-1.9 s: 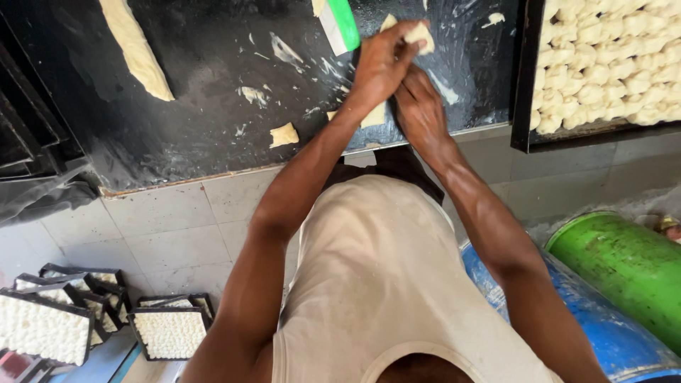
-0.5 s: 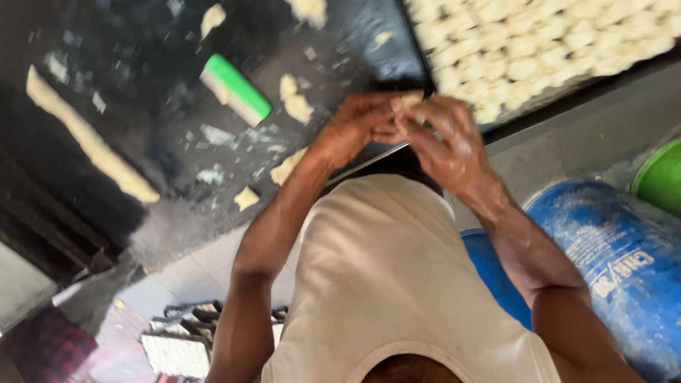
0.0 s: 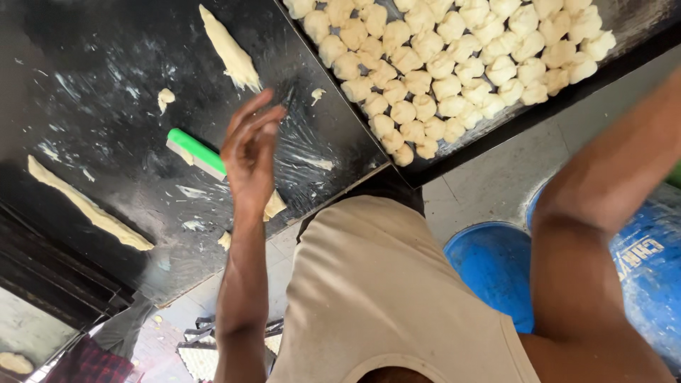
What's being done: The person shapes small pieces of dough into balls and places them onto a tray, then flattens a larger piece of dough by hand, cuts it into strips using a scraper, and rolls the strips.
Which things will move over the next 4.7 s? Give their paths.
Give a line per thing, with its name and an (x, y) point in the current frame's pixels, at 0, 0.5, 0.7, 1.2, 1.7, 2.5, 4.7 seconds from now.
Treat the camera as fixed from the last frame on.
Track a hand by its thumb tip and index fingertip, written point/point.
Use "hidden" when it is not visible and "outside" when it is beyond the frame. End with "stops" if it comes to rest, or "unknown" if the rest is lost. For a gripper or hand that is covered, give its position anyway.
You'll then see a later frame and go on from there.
small dough piece: (275, 204) (281, 181) (236, 185) (229, 204) (237, 225) (289, 192) hidden
small dough piece: (263, 201) (263, 201) (263, 201) (263, 201) hidden hidden (213, 207)
left hand: (276, 126)/(280, 113) (279, 199)/(280, 185) (225, 198)/(224, 182) (225, 218)/(220, 200) (242, 232)/(243, 208) (279, 195)/(281, 179) (192, 240)/(185, 226)

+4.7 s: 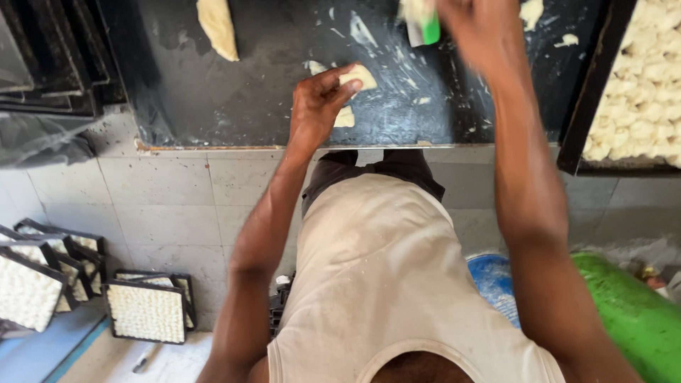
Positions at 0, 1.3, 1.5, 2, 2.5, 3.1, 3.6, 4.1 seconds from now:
green-handled dough scraper: (422, 23) (394, 12) stops
small dough piece: (359, 78) (467, 105) (514, 103) hidden hidden hidden hidden hidden
small dough piece: (344, 117) (344, 117) (344, 117) (344, 117) (348, 109) (349, 86) (410, 103) (431, 113)
ragged dough scrap: hidden (544, 22) (544, 22) (544, 22) (544, 22) (534, 40) hidden hidden
left hand: (363, 86)/(361, 67) (486, 110)/(495, 93) (529, 107)/(540, 93) (547, 53)/(571, 39) (351, 117)/(361, 106) (354, 98)/(357, 79) (400, 119)/(418, 81) (420, 130)/(436, 108)
right hand: (436, 7)/(436, 6) (531, 122)/(550, 74) (542, 126)/(555, 103) unknown

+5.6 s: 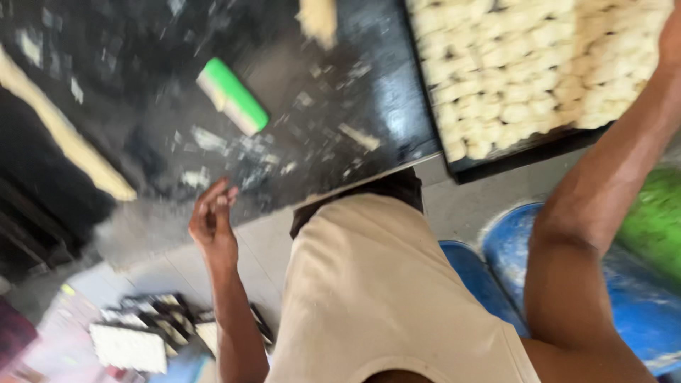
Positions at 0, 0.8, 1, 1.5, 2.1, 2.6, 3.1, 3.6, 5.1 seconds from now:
green-handled dough scraper: (232, 97) (232, 97) (232, 97) (232, 97) (248, 145) (264, 146) (321, 123) (392, 113) (269, 111)
long dough strip: (60, 131) (97, 165) (106, 173) (311, 168) (312, 158) (324, 156) (337, 144) (337, 144) hidden
small dough piece: hidden hidden hidden hidden hidden (258, 183) (257, 165) (224, 203) (339, 166)
left hand: (220, 198)/(220, 185) (92, 228)/(66, 220) (123, 195)/(62, 184) (257, 203)/(263, 194) (231, 193)/(220, 192) (244, 194)/(231, 184) (254, 168)/(254, 154) (239, 205)/(211, 184) (343, 166)/(350, 145)

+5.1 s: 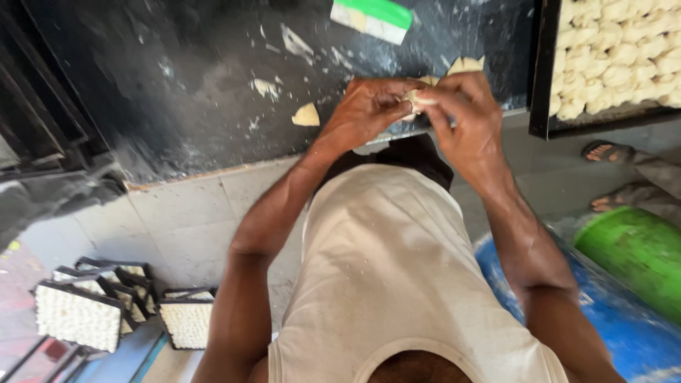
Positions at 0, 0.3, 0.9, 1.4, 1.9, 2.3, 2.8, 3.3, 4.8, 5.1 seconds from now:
small dough piece: (417, 101) (476, 97) hidden hidden hidden hidden hidden hidden hidden hidden
small dough piece: (465, 67) (465, 67) (465, 67) (465, 67) (357, 18) (403, 42) (364, 95) (384, 93) hidden hidden
left hand: (416, 106)/(427, 86) (454, 102)/(466, 95) (417, 43)/(426, 25) (409, 126)/(410, 94) (343, 18)/outside (405, 48)/(407, 28) (371, 98)/(385, 73) (385, 108)/(393, 78) (347, 80)/(361, 61) (358, 113)/(374, 99)
right hand: (421, 109)/(425, 91) (464, 111)/(477, 94) unknown

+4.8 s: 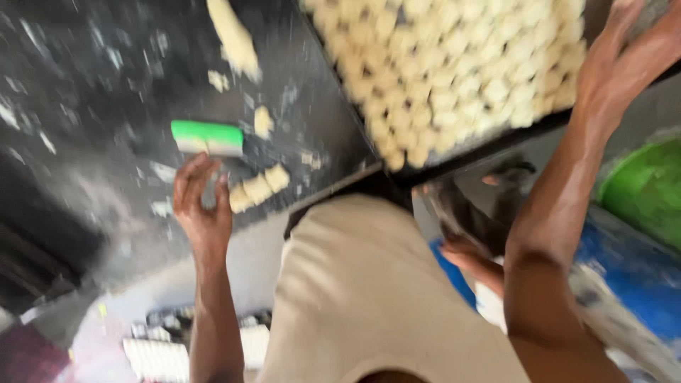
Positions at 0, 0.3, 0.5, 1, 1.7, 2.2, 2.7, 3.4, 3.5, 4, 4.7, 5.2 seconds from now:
green-handled dough scraper: (208, 138) (208, 138) (208, 138) (208, 138) (208, 138) (208, 138) (208, 138) (208, 138) (179, 144) (172, 186) (131, 150) (131, 150)
small dough piece: (277, 178) (273, 170) (221, 169) (221, 190) (255, 196) (363, 150) hidden hidden hidden hidden hidden hidden
small dough piece: (238, 199) (238, 199) (238, 199) (238, 199) (238, 199) (238, 199) (243, 200) (173, 230) (164, 234) (186, 208) (174, 212) (214, 214)
flat dough scrap: (263, 121) (263, 121) (228, 126) hidden hidden hidden hidden hidden hidden hidden hidden hidden
left hand: (228, 181)/(228, 165) (266, 188)/(272, 175) (207, 180)/(212, 169) (218, 212)/(200, 175) (253, 204)/(248, 181) (302, 191)/(310, 173) (253, 209)/(253, 194) (175, 244)/(166, 221) (170, 246)/(157, 223) (179, 214)/(176, 199) (185, 208)/(183, 191) (220, 217)/(221, 193)

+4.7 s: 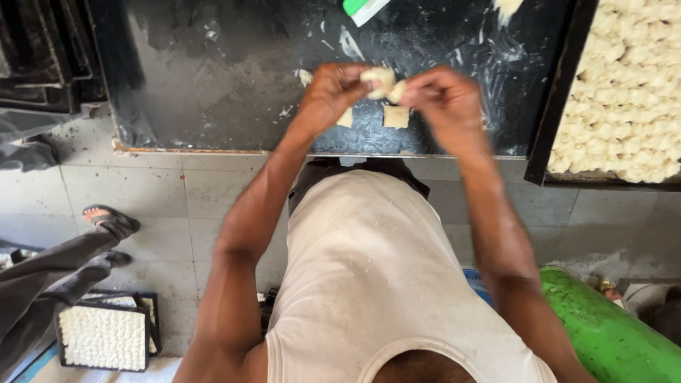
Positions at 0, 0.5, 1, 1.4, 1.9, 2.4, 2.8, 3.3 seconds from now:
small dough piece: (396, 116) (396, 116) (396, 116) (396, 116) (388, 114) (380, 111) (374, 101) (401, 108)
small dough piece: (379, 81) (420, 105) (486, 118) (571, 126) outside hidden hidden hidden
left hand: (375, 87)/(380, 71) (405, 116)/(421, 96) (442, 128)/(455, 109) (480, 136)/(486, 129) (546, 100)/(577, 87) (386, 123)/(400, 109) (381, 103)/(379, 83) (395, 119)/(407, 89)
right hand: (408, 82)/(410, 79) (414, 133)/(415, 109) (455, 133)/(458, 120) (502, 145)/(513, 132) (610, 158)/(613, 148) unknown

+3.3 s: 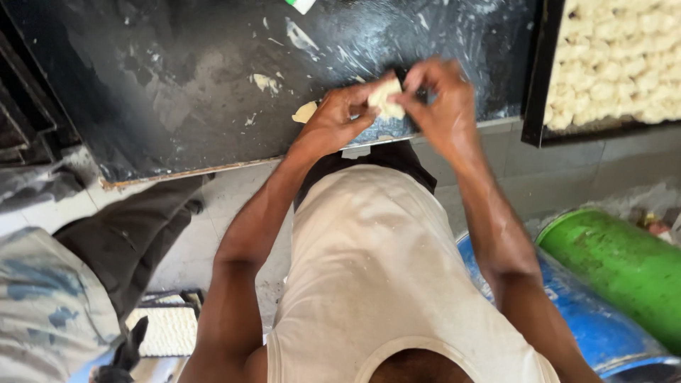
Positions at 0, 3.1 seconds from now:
left hand: (381, 112)/(389, 77) (308, 103)/(289, 90)
right hand: (398, 105)/(407, 93) (273, 10)/outside

